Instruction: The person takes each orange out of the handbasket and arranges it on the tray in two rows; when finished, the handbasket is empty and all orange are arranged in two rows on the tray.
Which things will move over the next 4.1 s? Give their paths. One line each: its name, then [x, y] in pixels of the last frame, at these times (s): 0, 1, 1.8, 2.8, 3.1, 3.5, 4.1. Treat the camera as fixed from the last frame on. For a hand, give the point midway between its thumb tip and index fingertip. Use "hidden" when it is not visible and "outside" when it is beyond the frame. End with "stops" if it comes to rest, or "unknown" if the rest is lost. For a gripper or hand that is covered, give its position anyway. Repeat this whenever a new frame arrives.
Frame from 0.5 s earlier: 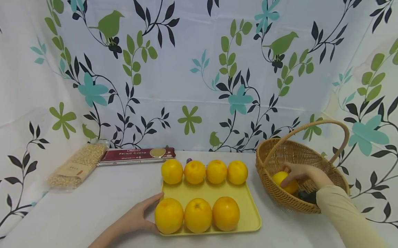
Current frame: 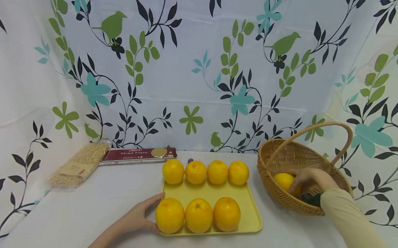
orange: [286, 184] [286, 174] [289, 165] [281, 176] [270, 191] [262, 204] hidden
right hand: [281, 183] [280, 171] [285, 160] [277, 172] [267, 186] [259, 198] unknown

